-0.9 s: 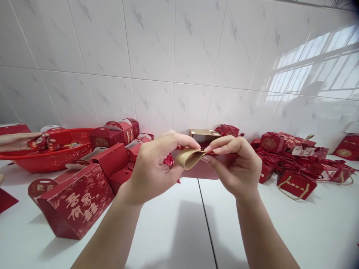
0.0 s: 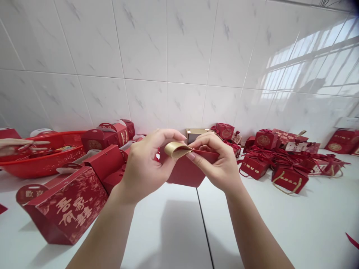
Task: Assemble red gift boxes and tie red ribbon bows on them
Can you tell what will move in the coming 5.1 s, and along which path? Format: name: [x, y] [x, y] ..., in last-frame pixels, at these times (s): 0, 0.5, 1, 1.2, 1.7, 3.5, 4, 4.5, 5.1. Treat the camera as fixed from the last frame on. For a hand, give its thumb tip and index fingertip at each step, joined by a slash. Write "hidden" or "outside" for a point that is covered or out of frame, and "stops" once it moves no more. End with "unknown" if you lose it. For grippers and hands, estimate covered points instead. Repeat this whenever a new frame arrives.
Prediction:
red gift box with gold ribbon loop handle: [188, 167] [187, 171] [185, 180] [181, 189] [179, 198] hidden hidden hidden hidden
small red cube gift box with petal flaps: hidden hidden hidden hidden hidden [148, 159] [148, 162] [151, 163] [171, 192]
left hand: [184, 152]/[185, 144] [186, 152]/[184, 143] [183, 148]/[184, 146] [187, 149]/[184, 143] [194, 168]/[196, 166] [151, 168]/[145, 157] [147, 162]/[144, 162] [151, 168]/[144, 168] [160, 182]/[167, 180]
right hand: [189, 155]/[192, 152] [189, 153]/[194, 156] [186, 157]/[192, 156] [181, 165]/[184, 160] [184, 175]/[184, 177] unknown

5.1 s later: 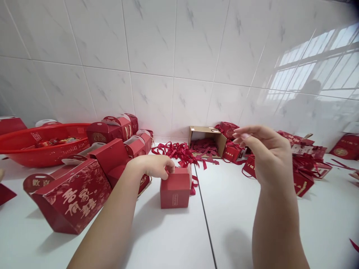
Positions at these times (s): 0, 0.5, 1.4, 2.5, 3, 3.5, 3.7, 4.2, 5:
small red cube gift box with petal flaps: [176, 188] [176, 189] [176, 188] [182, 188] [184, 188] [185, 188] [189, 185] [184, 187] [188, 189]
red satin ribbon: hidden [199, 160] [243, 137] [220, 191] [218, 190] [213, 187] [212, 174] [218, 168] [188, 172]
right hand: [241, 135]/[236, 134] [201, 166]/[201, 167] [259, 124]/[252, 129] [209, 179]/[212, 176] [207, 179]/[208, 175] [203, 176]/[203, 169] [202, 163]/[201, 164] [229, 155]/[231, 162] [189, 165]/[193, 169]

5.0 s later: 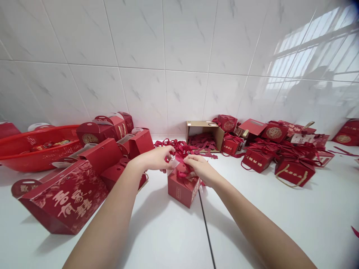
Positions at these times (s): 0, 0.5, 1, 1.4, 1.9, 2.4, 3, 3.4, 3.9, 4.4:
small red cube gift box with petal flaps: [183, 186] [184, 186] [184, 187] [184, 187] [184, 187] [183, 188] [184, 184] [189, 181] stops
red satin ribbon: [183, 169] [183, 169] [183, 171] [174, 156] [178, 164] [180, 167] [182, 168] [188, 165] [190, 162] [197, 162]
left hand: [174, 167]/[177, 155] [177, 167]/[177, 162] [178, 163]/[176, 166] [156, 129]/[158, 132] [176, 163]/[177, 163] [174, 174]/[173, 170] [181, 172]/[170, 171] [186, 168]/[172, 171] [181, 169]/[169, 171] [178, 156]/[160, 159]
right hand: [183, 162]/[187, 166] [184, 166]/[189, 170] [182, 166]/[189, 170] [181, 165]/[183, 164] [182, 163]/[185, 164] [182, 171]/[186, 164] [182, 169]/[197, 167] [186, 166]/[196, 164] [193, 159]/[202, 164] [218, 164]/[223, 163]

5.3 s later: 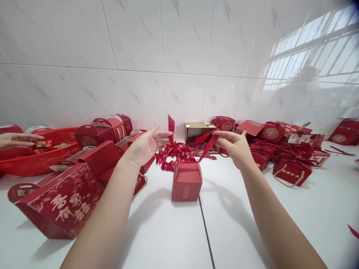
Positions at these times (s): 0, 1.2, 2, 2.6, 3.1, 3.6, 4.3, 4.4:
small red cube gift box with petal flaps: [187, 183] [185, 186] [184, 201] [185, 199] [185, 199] [185, 199] [189, 205] [188, 205]
red satin ribbon: [199, 159] [197, 164] [194, 178] [196, 171] [190, 156] [183, 154] [188, 180] [188, 183]
left hand: [162, 126]/[170, 133] [158, 131]/[156, 130] [170, 130]/[169, 129] [186, 137]/[179, 137] [197, 149]/[190, 146] [185, 138]/[190, 140] [144, 200]/[145, 200] [140, 201]/[141, 201]
right hand: [217, 138]/[213, 133] [224, 129]/[224, 130] [219, 134]/[218, 134] [207, 139]/[204, 136] [199, 146]/[192, 147] [199, 153]/[187, 154] [237, 191]/[243, 200] [243, 195]/[248, 204]

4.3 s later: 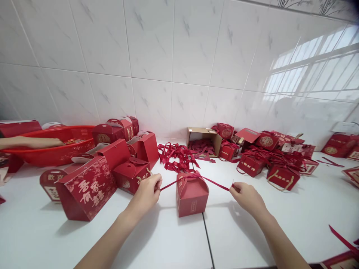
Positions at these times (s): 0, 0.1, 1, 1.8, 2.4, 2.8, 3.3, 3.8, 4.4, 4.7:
small red cube gift box with petal flaps: [192, 195] [191, 196] [192, 197] [191, 212] [194, 217] [196, 221] [196, 216] [197, 214] [207, 200] [224, 178]
red satin ribbon: [191, 176] [190, 180] [190, 184] [192, 189] [194, 193] [194, 196] [195, 198] [196, 198] [208, 183] [222, 165]
left hand: [154, 190]/[156, 189] [150, 191]/[151, 190] [186, 183]/[178, 182] [189, 181]/[191, 196] [186, 197]/[193, 201] [185, 196]/[189, 201] [181, 190]/[183, 201] [178, 190]/[173, 196] [173, 185]/[170, 171] [170, 187]/[168, 176]
right hand: [233, 189]/[238, 197] [238, 193]/[242, 201] [199, 181]/[198, 181] [203, 186]/[204, 195] [198, 200]/[198, 202] [200, 202]/[201, 203] [211, 197]/[213, 198] [215, 200]/[215, 191] [212, 206]/[211, 177] unknown

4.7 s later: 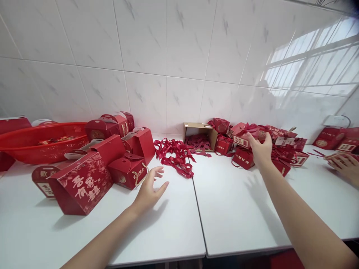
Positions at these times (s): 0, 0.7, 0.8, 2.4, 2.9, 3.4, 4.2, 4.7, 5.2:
small red cube gift box with petal flaps: [215, 171] [238, 140] stops
red satin ribbon: [215, 159] [236, 133] [236, 133] hidden hidden hidden hidden hidden hidden
red gift box with gold cord handles: [128, 171] [136, 170] [158, 176] [178, 185] [178, 185] [178, 185] [178, 190] stops
red satin ribbon: hidden [185, 174] [189, 178] hidden hidden outside [202, 206] [201, 209] [196, 211]
red satin ribbon: hidden [177, 165] [182, 169] [203, 196] stops
left hand: [165, 181]/[163, 170] [143, 172]/[141, 165] [157, 180]/[159, 170] unknown

